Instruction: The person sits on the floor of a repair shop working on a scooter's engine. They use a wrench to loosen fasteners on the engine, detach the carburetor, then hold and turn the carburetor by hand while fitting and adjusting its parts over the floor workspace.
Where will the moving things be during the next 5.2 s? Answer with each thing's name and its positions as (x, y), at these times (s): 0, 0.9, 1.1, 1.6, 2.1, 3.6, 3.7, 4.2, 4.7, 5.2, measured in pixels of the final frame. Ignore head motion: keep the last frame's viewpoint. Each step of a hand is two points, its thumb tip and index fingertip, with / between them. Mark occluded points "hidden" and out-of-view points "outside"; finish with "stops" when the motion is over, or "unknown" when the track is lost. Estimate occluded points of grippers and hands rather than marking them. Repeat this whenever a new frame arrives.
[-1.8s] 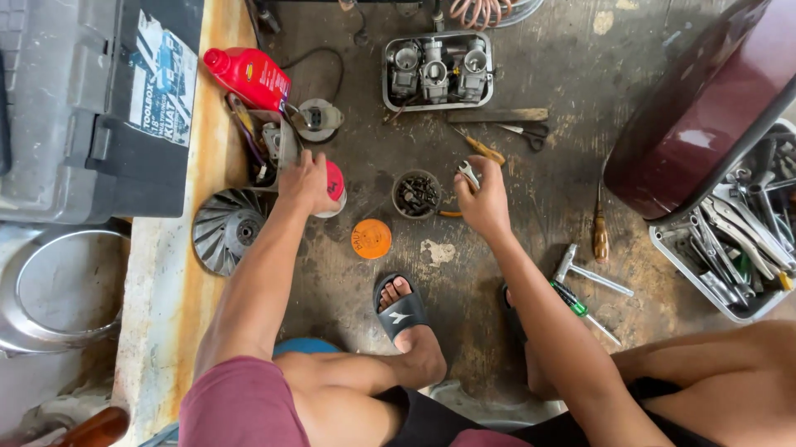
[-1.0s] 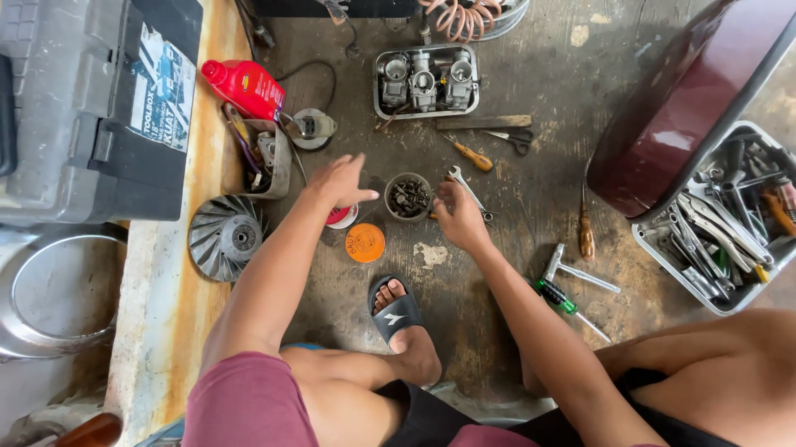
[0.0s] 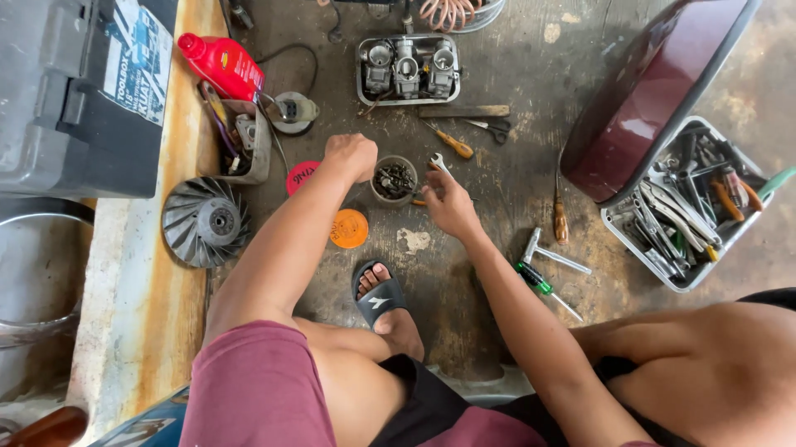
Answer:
silver carburetor: (378, 67) (378, 67) (378, 67) (379, 63) (415, 41) (342, 86) (337, 80) (331, 76) (340, 78) (348, 97)
left hand: (361, 161)/(361, 163) (346, 148)/(349, 146) (350, 146)/(352, 142) (356, 148)/(358, 146) (339, 113)/(334, 117) (347, 70)/(324, 65) (341, 65)/(321, 61) (331, 56)/(318, 65) (323, 56)/(337, 70) (325, 53)/(332, 75)
right hand: (426, 192)/(427, 177) (383, 64)/(378, 43) (381, 66)/(376, 45) (380, 74)/(370, 45) (424, 47)/(416, 7) (404, 179)/(378, 156) (395, 173)/(381, 157) (388, 165)/(386, 160) (457, 145)/(450, 135) (459, 127)/(447, 119)

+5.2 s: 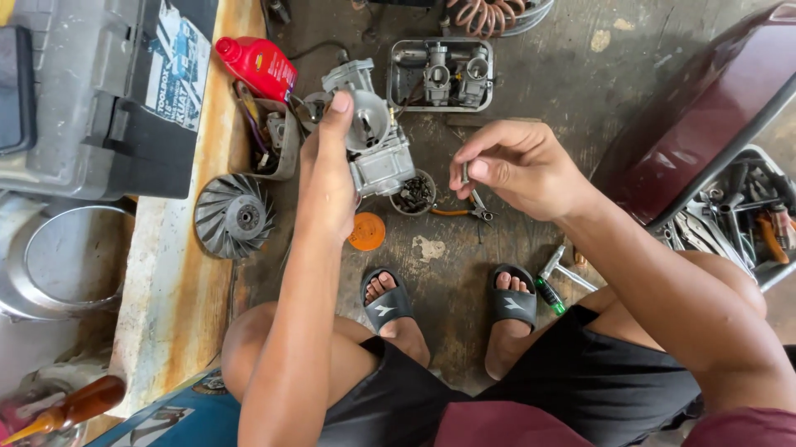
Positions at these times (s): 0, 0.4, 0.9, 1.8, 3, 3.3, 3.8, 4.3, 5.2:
silver carburetor: (367, 130) (361, 127) (345, 122) (340, 120) (331, 119) (324, 119) (327, 118) (344, 126) (378, 151)
small metal screw: (465, 173) (435, 152) hidden hidden hidden hidden hidden hidden hidden
small metal screw: hidden hidden hidden hidden hidden hidden (437, 152) (450, 150) (433, 128)
left hand: (344, 100)/(355, 106) (350, 110)/(356, 110) (358, 120)/(332, 104) (365, 125)/(327, 106) (357, 123)/(308, 103) (351, 118)/(300, 101) (342, 116)/(315, 103) (354, 120)/(334, 105) (385, 186)/(368, 116)
right hand: (473, 167)/(461, 158) (442, 153)/(438, 145) (434, 166)/(429, 161) (426, 177)/(419, 176) (427, 173)/(423, 170) (421, 179)/(414, 172) (442, 149)/(437, 144) (459, 150)/(451, 142) (440, 132)/(431, 124)

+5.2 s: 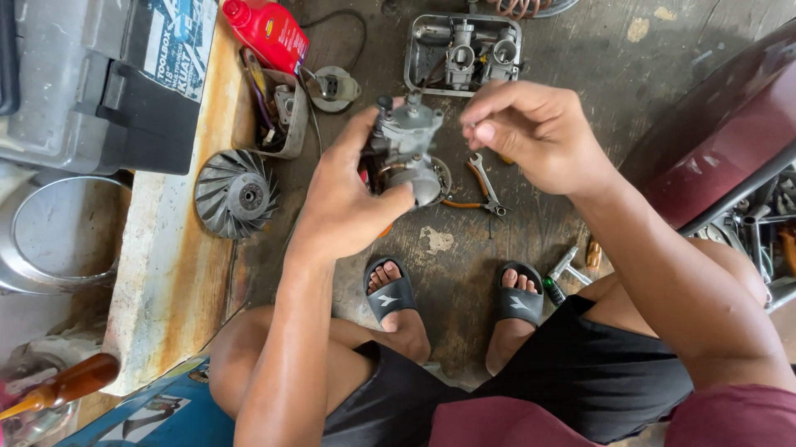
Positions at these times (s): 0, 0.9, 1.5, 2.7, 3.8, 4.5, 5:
silver carburetor: (405, 149) (420, 189) (424, 188) (365, 127) (375, 126) (380, 121) (382, 124)
small metal screw: (471, 127) (468, 135) (469, 146) hidden hidden hidden hidden
left hand: (410, 190)/(398, 106) (397, 178)/(420, 164) (409, 186)/(433, 155) (375, 139)/(344, 98) (385, 135)/(353, 96) (387, 133)/(358, 92) (389, 135)/(360, 95)
right hand: (479, 133)/(469, 122) (480, 140)/(479, 130) (484, 149)/(478, 142) (445, 163)/(443, 158) (446, 161)/(438, 162) (442, 171)/(437, 167) (442, 184)/(441, 174)

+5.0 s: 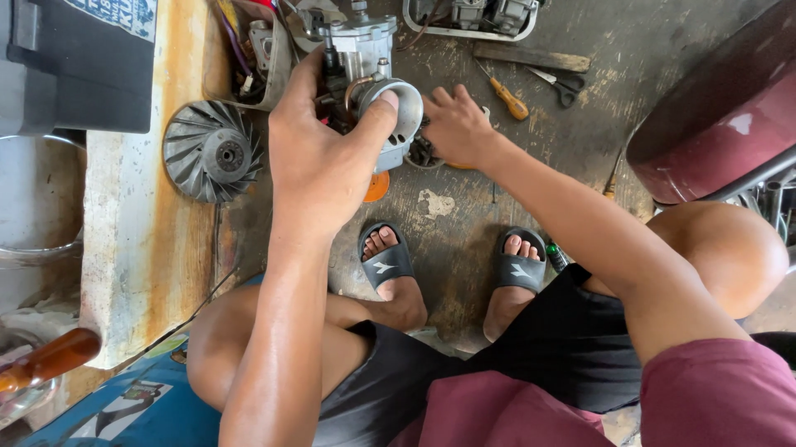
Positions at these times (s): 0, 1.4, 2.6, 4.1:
left hand: (383, 105)/(345, 48) (393, 104)/(362, 53) (397, 103)/(354, 42) (391, 103)/(332, 41)
right hand: (441, 145)/(440, 134) (436, 136)/(431, 132) (444, 151)/(455, 137) (447, 123)/(437, 104)

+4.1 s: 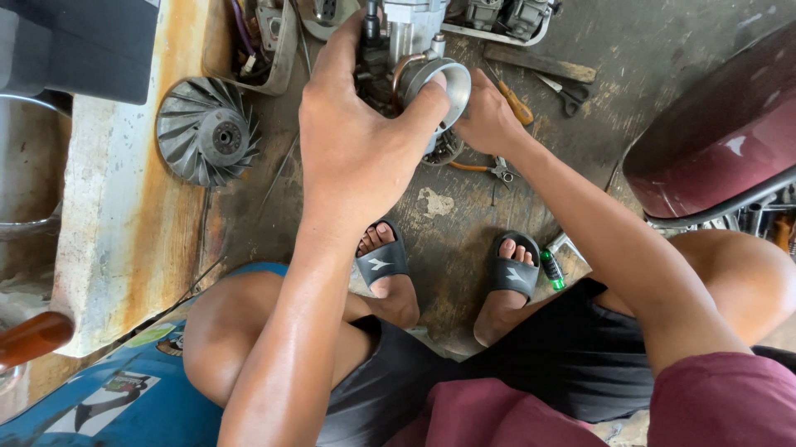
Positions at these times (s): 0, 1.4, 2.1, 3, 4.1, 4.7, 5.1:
left hand: (437, 88)/(381, 16) (428, 90)/(372, 19) (424, 92)/(367, 19) (425, 88)/(362, 14) (420, 90)/(357, 17) (425, 95)/(379, 24) (427, 94)/(385, 22)
right hand: (459, 120)/(450, 100) (469, 126)/(462, 120) (491, 155)/(450, 146) (480, 132)/(469, 126) (482, 136)/(471, 127) (486, 145)/(452, 128) (478, 132)/(456, 125)

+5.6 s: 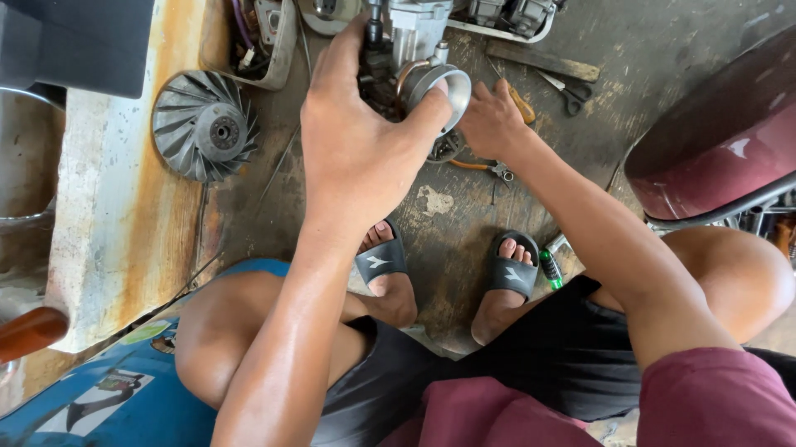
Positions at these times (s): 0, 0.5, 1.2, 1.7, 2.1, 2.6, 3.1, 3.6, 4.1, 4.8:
silver carburetor: (418, 68) (412, 69) (425, 55) (430, 35) (439, 28) (430, 12) (417, 15) stops
left hand: (443, 91)/(385, 22) (433, 94)/(379, 31) (451, 87)/(382, 10) (460, 86)/(390, 8) (471, 87)/(397, 2) (463, 68)/outside (440, 65)/outside (447, 57)/outside (447, 59)/outside (441, 72)/(382, 5)
right hand: (475, 129)/(467, 122) (469, 129)/(466, 121) (464, 129)/(457, 116) (476, 151)/(469, 138) (482, 156)/(474, 142) (486, 164)/(479, 150) (479, 121)/(474, 109) (483, 134)/(477, 124) (460, 117)/(466, 113) (450, 112)/(452, 107)

